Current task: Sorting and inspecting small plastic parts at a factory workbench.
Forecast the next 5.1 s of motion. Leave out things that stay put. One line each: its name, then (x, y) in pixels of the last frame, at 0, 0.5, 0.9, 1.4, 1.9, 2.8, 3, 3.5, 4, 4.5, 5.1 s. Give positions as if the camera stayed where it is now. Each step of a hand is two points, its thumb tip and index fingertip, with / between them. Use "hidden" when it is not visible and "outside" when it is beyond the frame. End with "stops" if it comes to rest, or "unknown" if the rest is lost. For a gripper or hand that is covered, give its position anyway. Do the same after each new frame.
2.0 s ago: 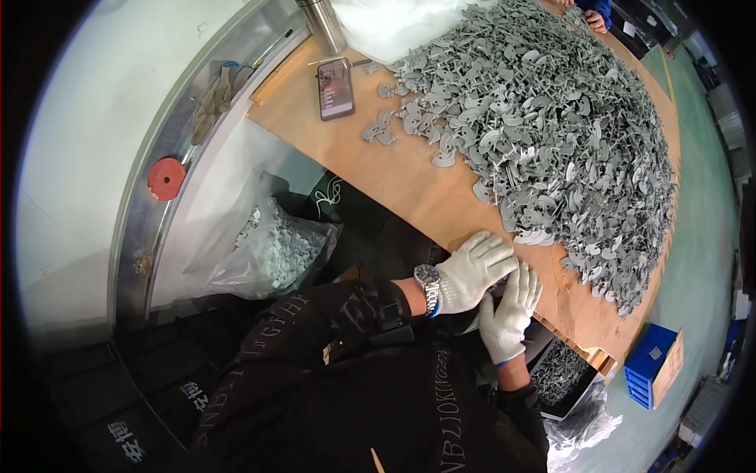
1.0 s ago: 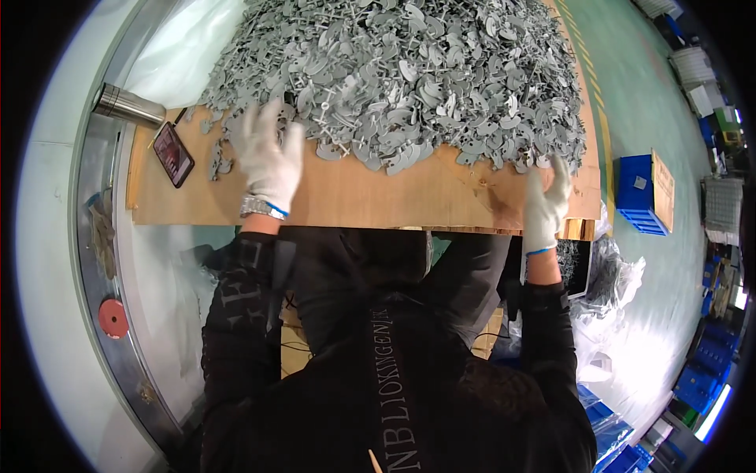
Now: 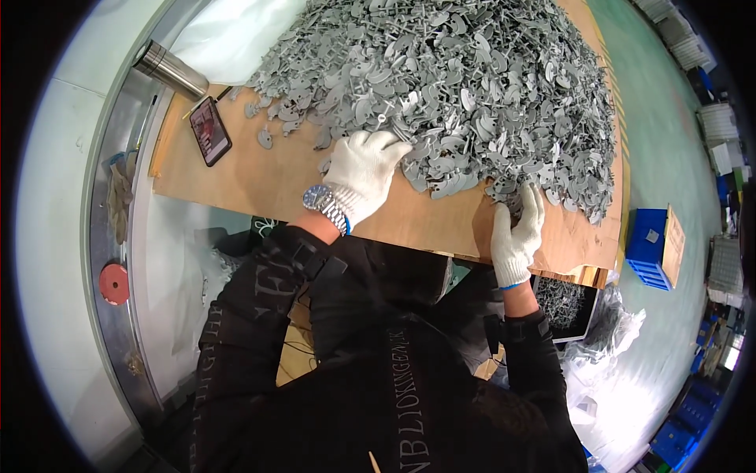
bunch of gray plastic sprues: (399, 134) (373, 128) (395, 115) (360, 116) (453, 211) (528, 247) (523, 247) stops
bunch of gray plastic sprues: hidden hidden hidden hidden hidden (449, 104) (441, 111) (381, 84) (362, 90) (364, 90) (324, 90)
left hand: (394, 164)/(403, 149) (379, 135)/(379, 124) (392, 113)/(382, 108) (350, 95)/(365, 99) (458, 218)/(461, 210) (440, 113)/(444, 94) (435, 119)/(437, 105) (386, 63)/(388, 63) (363, 61)/(371, 64) (356, 84)/(364, 65) (311, 89)/(318, 64)
right hand: (504, 207)/(525, 186) (506, 206)/(527, 187) (505, 207)/(526, 188) (513, 209)/(533, 189) (477, 195)/(461, 177) (547, 223)/(536, 211) (545, 224)/(536, 213) stops

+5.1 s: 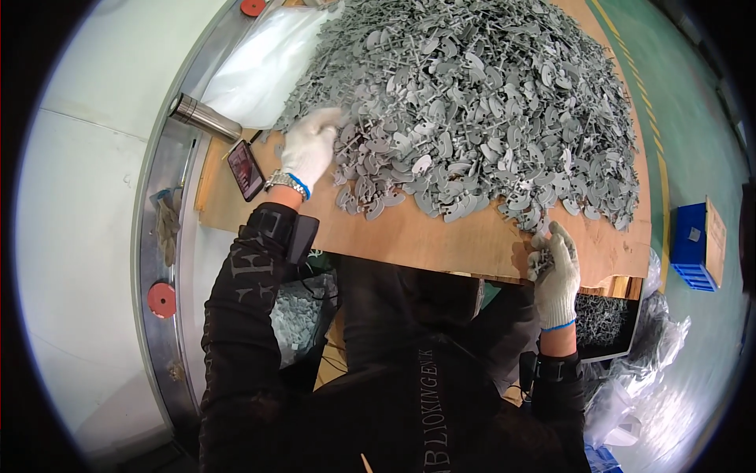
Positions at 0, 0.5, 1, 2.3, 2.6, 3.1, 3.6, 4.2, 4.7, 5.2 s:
bunch of gray plastic sprues: (541, 259) (542, 259) (543, 261) (561, 258) (555, 255) (544, 259) (535, 257) (542, 246) (620, 311) hidden
bunch of gray plastic sprues: (340, 128) (378, 131) (338, 126) (366, 122) (354, 115) (352, 109) (351, 104) (533, 190) (626, 303) hidden
left hand: (328, 129)/(331, 105) (367, 139)/(375, 119) (331, 127)/(332, 109) (358, 128)/(363, 119) (357, 114)/(360, 120) (404, 118)/(394, 122) (354, 86)/(358, 97) (534, 169)/(549, 176) (641, 306)/(631, 308) (648, 325)/(648, 317)
right hand: (558, 235)/(551, 223) (559, 235)/(552, 223) (560, 235)/(553, 224) (571, 227)/(566, 223) (569, 228)/(562, 226) (561, 235)/(559, 226) (556, 235)/(551, 222) (574, 240)/(562, 216) (643, 320)/(635, 287) (648, 347)/(642, 334)

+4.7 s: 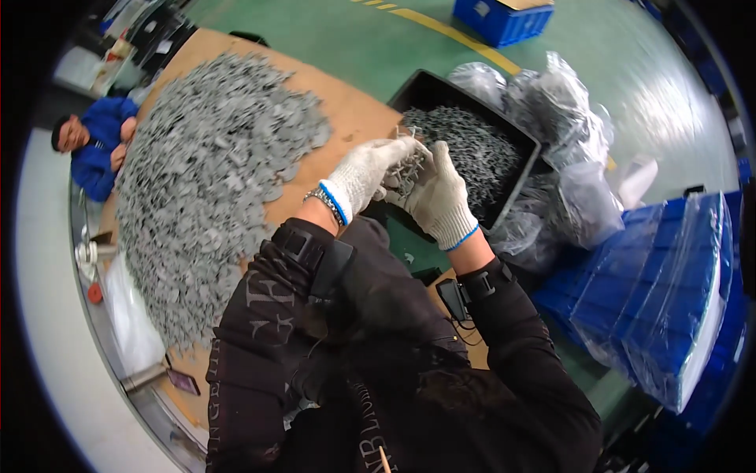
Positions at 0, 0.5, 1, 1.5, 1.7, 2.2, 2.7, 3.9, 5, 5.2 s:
left hand: (409, 145)/(413, 155) (487, 120)/(479, 115) (466, 114)/(466, 113) (452, 172)/(456, 165) (317, 239)/(318, 226) (208, 247)/(196, 229) (196, 255)/(190, 248) (175, 297)/(169, 288) (190, 254)/(187, 246) (191, 252)/(184, 246)
right hand: (444, 140)/(399, 138) (521, 127)/(508, 126) (510, 114)/(514, 105) (491, 153)/(490, 144) (454, 180)/(453, 167) (246, 229)/(230, 220) (202, 231)/(193, 204) (179, 237)/(173, 228) (176, 227)/(174, 222) (178, 225)/(177, 220)

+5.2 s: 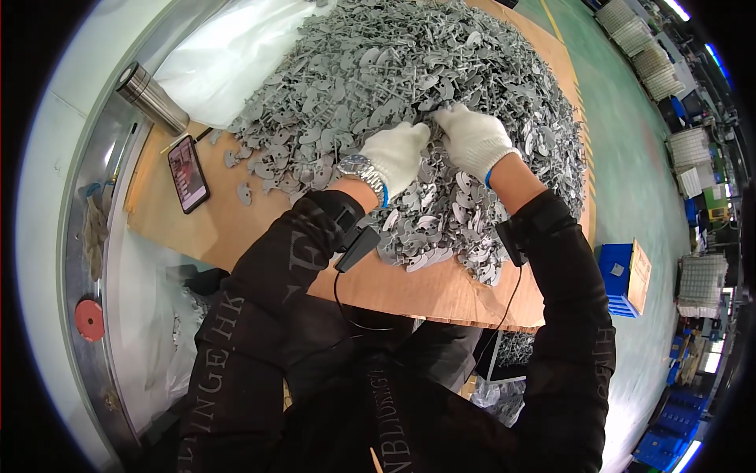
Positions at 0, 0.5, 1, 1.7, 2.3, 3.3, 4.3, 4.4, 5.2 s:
bunch of gray plastic sprues: (439, 118) (471, 128) (468, 211) (469, 257) (432, 258) (507, 258) (512, 267) (512, 266) hidden
bunch of gray plastic sprues: hidden (326, 140) (331, 139) (338, 138) (403, 251) (505, 255) (510, 264) (510, 263) hidden
left hand: (412, 155)/(412, 140) (333, 150)/(332, 140) (344, 187)/(355, 168) (351, 154)/(347, 146) (407, 228)/(423, 224) (503, 254)/(512, 232) (521, 246)/(522, 242) (518, 233)/(523, 232) (306, 157)/(309, 139)
right hand: (447, 133)/(444, 123) (466, 127)/(468, 118) (491, 187)/(471, 181) (495, 243)/(475, 237) (457, 241)/(440, 225) (525, 258)/(518, 237) (530, 262)/(524, 242) (530, 262)/(523, 242) (575, 338)/(585, 337)

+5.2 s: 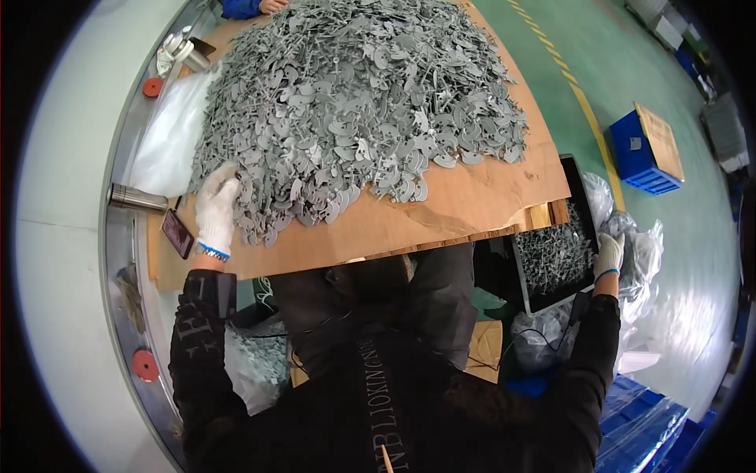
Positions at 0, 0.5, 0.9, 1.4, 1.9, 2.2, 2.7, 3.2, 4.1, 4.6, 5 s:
flat curved gray plastic part: hidden hidden hidden hidden (498, 124) (505, 130) (444, 189) (484, 176) (480, 179) stops
flat curved gray plastic part: hidden hidden hidden hidden hidden hidden hidden hidden hidden (466, 110) (407, 71)
left hand: (229, 181)/(230, 167) (233, 254)/(235, 247) (254, 238)/(254, 233) (253, 240)/(252, 234) (252, 239)/(253, 233) (250, 238)/(250, 232) (368, 206)/(372, 192) (471, 141)/(484, 120) (467, 109)/(460, 91) (463, 116)/(452, 104) (407, 64)/(414, 66)
right hand: (605, 229)/(620, 225) (542, 166)/(554, 158) (494, 138)/(509, 127) (494, 131)/(505, 122) (490, 127)/(496, 123) (505, 138)/(509, 131) (450, 194)/(442, 192) (486, 182)/(479, 178) (482, 186)/(478, 178) stops

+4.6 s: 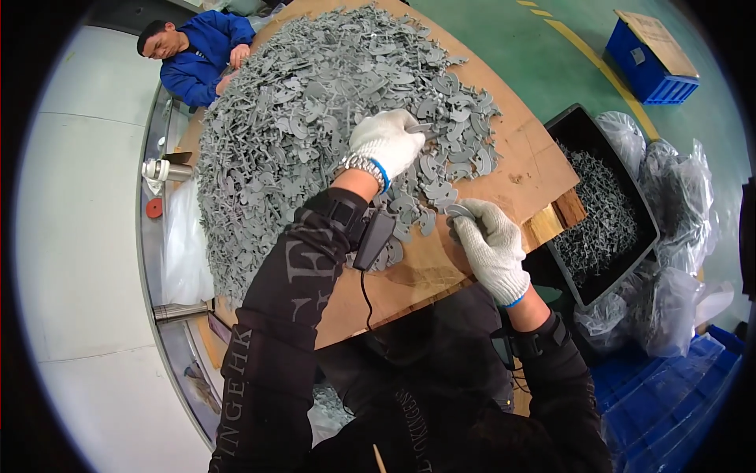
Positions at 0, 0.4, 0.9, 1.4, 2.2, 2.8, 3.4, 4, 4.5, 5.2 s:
flat curved gray plastic part: (458, 212) (465, 210) (475, 200) (484, 192) (480, 191) (450, 200) (402, 236) (380, 262) stops
flat curved gray plastic part: (419, 128) (324, 129) (248, 190) (232, 217) (234, 251) (324, 313) (333, 287) (331, 274) (327, 275) (325, 279)
left hand: (416, 137)/(404, 126) (319, 124)/(330, 119) (226, 188)/(246, 176) (206, 228)/(227, 205) (215, 257)/(227, 242) (305, 303)/(322, 299) (324, 286)/(333, 275) (296, 273)/(331, 252) (270, 276)/(324, 245) (268, 276)/(320, 251)
right hand: (460, 220)/(456, 208) (465, 219)/(460, 206) (477, 207)/(472, 197) (485, 197)/(482, 187) (480, 198)/(478, 189) (450, 205)/(448, 193) (402, 240)/(400, 235) (386, 275)/(379, 269) (405, 242)/(369, 262) (409, 236)/(365, 253)

